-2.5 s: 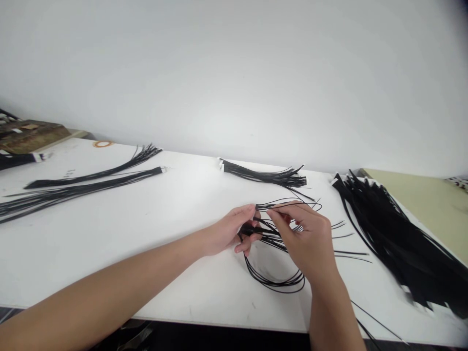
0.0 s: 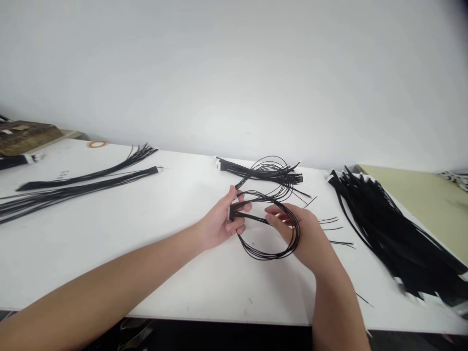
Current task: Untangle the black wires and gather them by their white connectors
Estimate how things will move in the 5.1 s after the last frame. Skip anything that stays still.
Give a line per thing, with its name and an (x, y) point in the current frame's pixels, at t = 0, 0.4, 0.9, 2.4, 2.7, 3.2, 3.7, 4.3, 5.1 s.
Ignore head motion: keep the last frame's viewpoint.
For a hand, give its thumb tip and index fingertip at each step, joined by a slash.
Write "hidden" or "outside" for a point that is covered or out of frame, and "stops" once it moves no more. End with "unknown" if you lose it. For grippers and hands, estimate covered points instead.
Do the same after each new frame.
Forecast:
looped black wire bundle with white connectors: (265, 216) (265, 214) (265, 212) (268, 224) (269, 224) (270, 223) (271, 226) stops
left hand: (236, 184)/(241, 202) (238, 187)/(244, 205) (237, 186)/(243, 202) (243, 189)/(246, 208) (244, 190)/(247, 209) (244, 190)/(246, 209) (246, 192)/(249, 210) (244, 193)/(249, 214) (245, 192)/(249, 214)
right hand: (271, 217)/(268, 215) (258, 219)/(255, 226) (256, 218)/(260, 223) (294, 207)/(290, 189) (319, 187)/(303, 184) (364, 188)/(346, 189) (329, 193)/(324, 185) (289, 206)/(290, 208) (290, 206)/(292, 209)

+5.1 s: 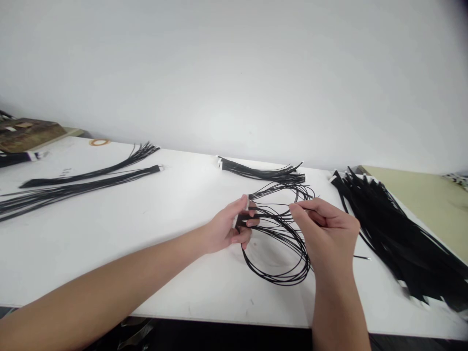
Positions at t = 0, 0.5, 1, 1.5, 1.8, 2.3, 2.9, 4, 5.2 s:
looped black wire bundle with white connectors: (273, 229) (272, 229) (271, 229) (268, 232) (268, 234) (267, 233) (271, 219) (270, 216) (272, 227)
left hand: (247, 192)/(252, 214) (249, 193)/(252, 215) (249, 192)/(253, 213) (255, 198)/(257, 219) (256, 201)/(256, 223) (252, 198)/(256, 220) (240, 187)/(247, 208) (241, 188)/(248, 205) (249, 192)/(253, 212)
right hand: (294, 207)/(295, 210) (294, 204)/(293, 208) (286, 205)/(282, 204) (272, 210)/(270, 212) (273, 212)/(269, 214) (272, 209)/(269, 205) (267, 214)/(264, 220) (300, 198)/(297, 198) (296, 205)/(297, 211)

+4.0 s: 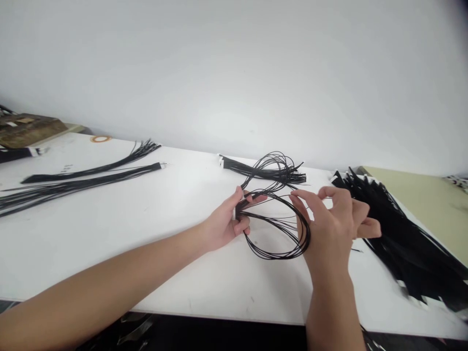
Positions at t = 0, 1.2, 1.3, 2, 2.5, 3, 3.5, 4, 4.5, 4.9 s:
looped black wire bundle with white connectors: (271, 214) (273, 225) (272, 225) (272, 226) (272, 227) (272, 228) (271, 230) (270, 233) (273, 227) (271, 219)
left hand: (242, 186)/(249, 203) (250, 190)/(254, 210) (249, 190)/(254, 210) (250, 190)/(255, 211) (249, 190)/(255, 212) (251, 191)/(255, 213) (257, 197)/(259, 217) (260, 203)/(261, 223) (251, 193)/(257, 214) (243, 187)/(251, 204)
right hand: (301, 196)/(298, 197) (297, 203)/(299, 209) (293, 205)/(294, 209) (289, 205)/(290, 210) (288, 206)/(290, 211) (290, 207)/(288, 210) (282, 212)/(279, 213) (274, 212)/(269, 215) (299, 198)/(299, 191) (281, 214)/(282, 218)

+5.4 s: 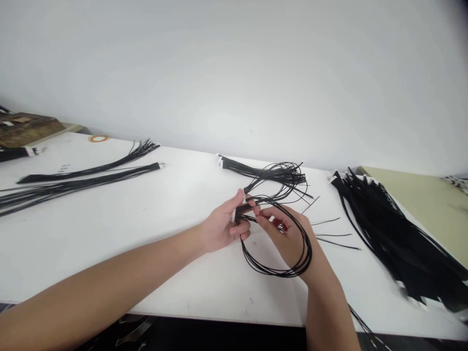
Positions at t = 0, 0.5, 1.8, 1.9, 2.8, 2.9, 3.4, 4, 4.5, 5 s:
looped black wire bundle with white connectors: (269, 218) (269, 218) (271, 217) (272, 216) (270, 214) (270, 214) (272, 216) (277, 223) stops
left hand: (243, 189)/(252, 207) (243, 189)/(253, 205) (244, 190)/(255, 206) (244, 191)/(255, 206) (242, 189)/(252, 203) (242, 188)/(252, 202) (243, 187)/(252, 203) (249, 193)/(257, 209) stops
right hand: (261, 218)/(256, 221) (259, 219)/(257, 222) (258, 218)/(256, 219) (259, 218)/(256, 221) (258, 217)/(266, 221) (265, 214)/(266, 216) (303, 197)/(297, 197) (350, 196)/(352, 187) (344, 196)/(344, 193) (297, 203)/(297, 208)

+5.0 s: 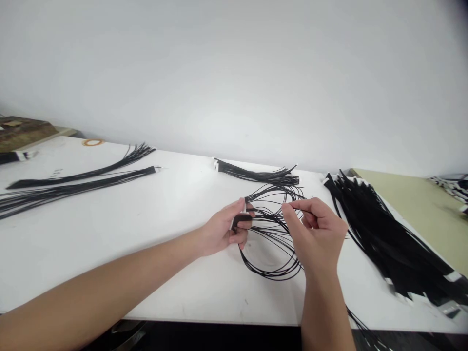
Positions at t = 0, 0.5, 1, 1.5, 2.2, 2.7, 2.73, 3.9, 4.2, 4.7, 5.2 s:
looped black wire bundle with white connectors: (269, 227) (268, 230) (268, 228) (264, 231) (263, 233) (267, 220) (267, 220) (270, 221) (270, 220) (265, 216) (268, 220)
left hand: (245, 197)/(252, 216) (246, 198)/(253, 216) (249, 200)/(253, 217) (252, 204)/(256, 222) (252, 207)/(256, 225) (237, 190)/(247, 206) (237, 190)/(247, 207) (241, 199)/(253, 216) (242, 198)/(251, 218) (235, 191)/(244, 203) (241, 195)/(249, 208)
right hand: (288, 205)/(289, 210) (284, 208)/(285, 214) (282, 203)/(283, 212) (265, 211)/(263, 216) (263, 211)/(261, 217) (276, 209)/(276, 211) (273, 211)/(271, 212) (254, 225)/(246, 228) (254, 224)/(246, 219) (288, 204)/(287, 203) (346, 206)/(361, 195)

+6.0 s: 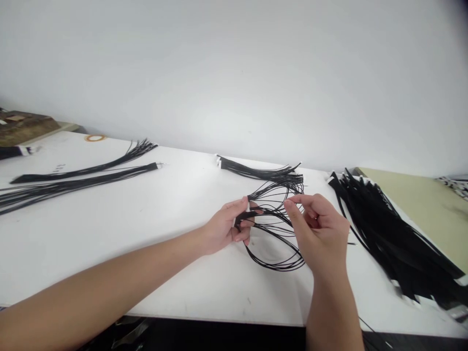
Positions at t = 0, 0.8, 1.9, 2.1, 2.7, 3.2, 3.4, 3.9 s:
looped black wire bundle with white connectors: (271, 224) (271, 225) (268, 232) (268, 232) (264, 212) (268, 213) (272, 219) (270, 222)
left hand: (250, 196)/(260, 212) (251, 196)/(260, 213) (257, 206)/(262, 224) (256, 204)/(260, 223) (237, 184)/(247, 195) (241, 189)/(252, 199) (244, 192)/(258, 203) (245, 195)/(263, 208)
right hand: (290, 203)/(290, 205) (287, 204)/(286, 206) (273, 212)/(267, 215) (272, 211)/(266, 216) (279, 211)/(280, 218) (261, 216)/(253, 228) (264, 220)/(255, 231) (259, 222)/(250, 231)

